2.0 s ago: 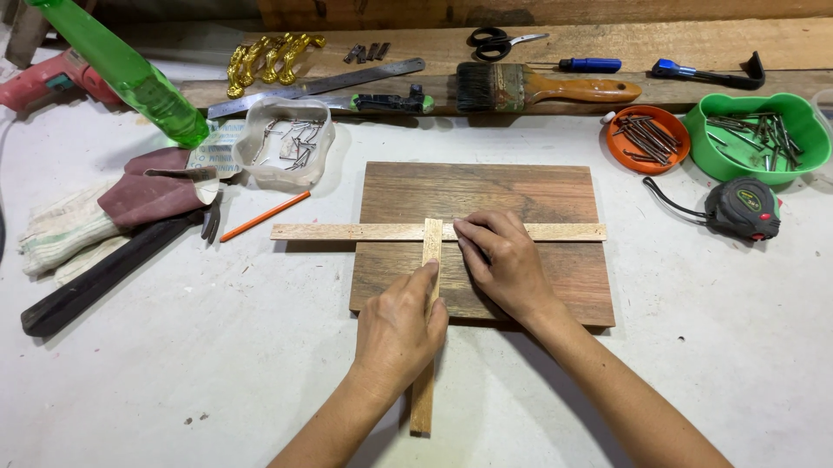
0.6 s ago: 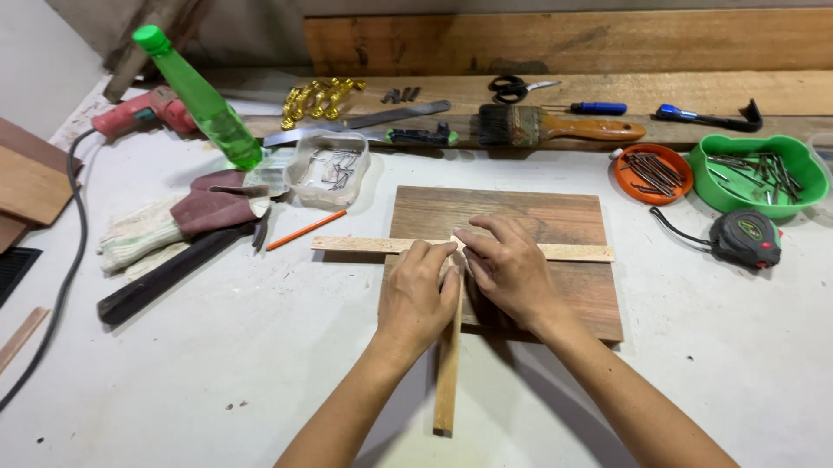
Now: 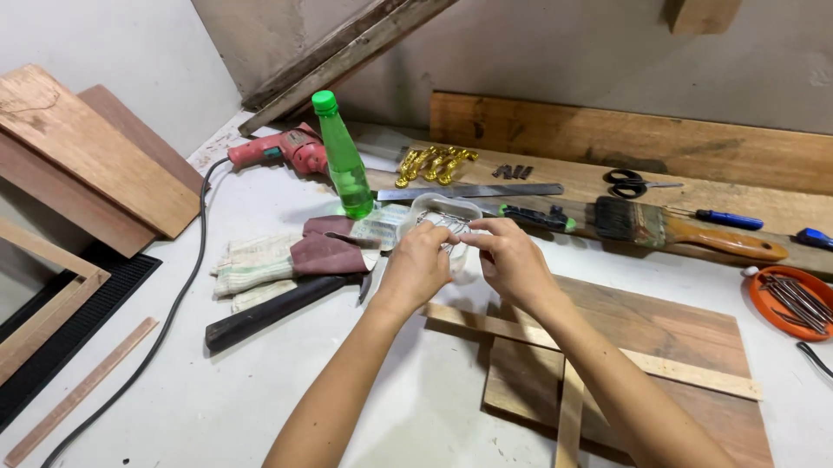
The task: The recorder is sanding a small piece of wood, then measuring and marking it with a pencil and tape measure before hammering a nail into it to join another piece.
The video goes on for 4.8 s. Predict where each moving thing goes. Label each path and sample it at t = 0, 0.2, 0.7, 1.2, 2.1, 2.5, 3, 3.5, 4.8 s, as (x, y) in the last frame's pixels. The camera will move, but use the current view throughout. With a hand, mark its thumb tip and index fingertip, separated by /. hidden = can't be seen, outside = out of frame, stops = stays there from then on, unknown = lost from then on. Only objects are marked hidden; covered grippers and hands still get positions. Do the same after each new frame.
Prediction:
left hand: (440, 250)/(453, 241) (424, 221)/(439, 214) (431, 216)/(444, 213) (425, 202)/(438, 198) (436, 215)/(443, 209) (415, 206)/(420, 200) (419, 213)/(423, 208) (423, 210)/(424, 209) (428, 229)/(434, 232)
right hand: (486, 254)/(460, 237) (467, 224)/(443, 210) (467, 216)/(462, 202) (469, 218)/(464, 205) (481, 217)/(463, 200) (479, 217)/(463, 206) (479, 223)/(462, 210) (481, 224)/(463, 212) (470, 248)/(458, 237)

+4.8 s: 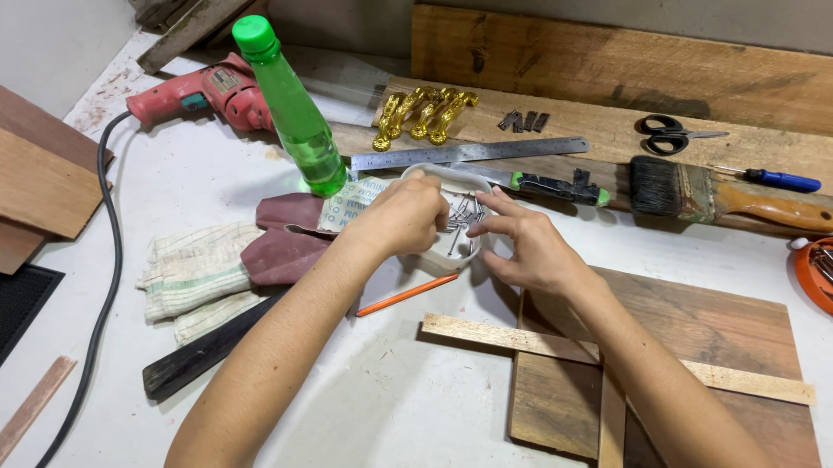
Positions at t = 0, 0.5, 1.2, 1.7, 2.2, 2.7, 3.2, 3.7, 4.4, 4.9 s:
claw hammer with black handle: (245, 329) (245, 329) (245, 329) (245, 329) (245, 329) (225, 339) (240, 343) (400, 425) (545, 445) (543, 442)
small nail: hidden hidden hidden (465, 242) (405, 357) (316, 315) (341, 321) (549, 405) (651, 396) (635, 390)
left hand: (428, 226)/(436, 230) (426, 215)/(432, 215) (442, 231)/(449, 211) (460, 247)/(453, 237) (405, 371)/(395, 349) (276, 329)/(274, 304) (288, 313)/(288, 273) (476, 410)/(449, 379) (653, 455)/(618, 430) (645, 450)/(616, 418)
right hand: (488, 253)/(470, 237) (488, 249)/(469, 234) (487, 248)/(467, 229) (471, 253)/(467, 230) (417, 349)/(411, 333) (328, 325)/(313, 305) (346, 329)/(337, 310) (553, 417)/(544, 391) (665, 397)/(661, 384) (648, 389)/(642, 378)

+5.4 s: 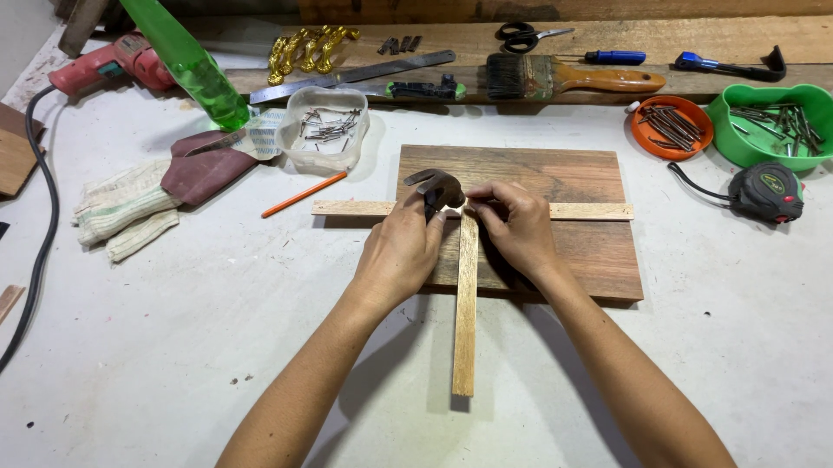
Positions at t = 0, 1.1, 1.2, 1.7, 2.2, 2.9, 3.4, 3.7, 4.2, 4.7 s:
left hand: (441, 216)/(436, 212) (454, 203)/(444, 180) (457, 200)/(445, 184) (468, 212)/(450, 195) (453, 220)/(442, 198) (461, 207)/(448, 189) (459, 214)/(446, 201) (461, 214)/(448, 198) (443, 214)/(435, 198) (453, 214)/(438, 192)
right hand: (472, 205)/(470, 196) (476, 202)/(490, 184) (476, 202)/(490, 183) (481, 208)/(495, 181) (478, 208)/(495, 166) (477, 208)/(498, 171) (479, 209)/(497, 172) (479, 209)/(496, 172) (481, 220)/(481, 160) (469, 220)/(476, 207)

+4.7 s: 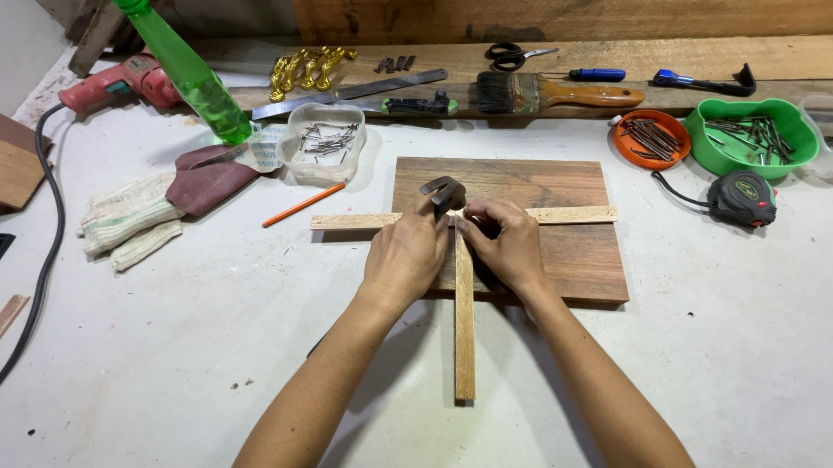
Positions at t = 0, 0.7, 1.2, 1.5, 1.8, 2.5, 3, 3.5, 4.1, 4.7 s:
claw hammer with black handle: (393, 265) (397, 256) (395, 253) (397, 257) (395, 263) (391, 261) (394, 253) (383, 251) (386, 259) (351, 275)
left hand: (446, 218)/(433, 198) (455, 210)/(442, 197) (450, 207)/(439, 196) (450, 212)/(437, 202) (449, 220)/(435, 209) (432, 222)/(422, 223) (419, 229)/(423, 202) (414, 224)/(419, 194) (443, 228)/(425, 219) (401, 248)/(396, 213)
right hand: (462, 226)/(469, 213) (463, 225)/(467, 217) (463, 227)/(466, 216) (462, 224)/(468, 216) (462, 223)/(468, 214) (475, 225)/(468, 211) (473, 227)/(475, 209) (476, 221)/(475, 201) (463, 217)/(470, 195) (417, 240)/(423, 190)

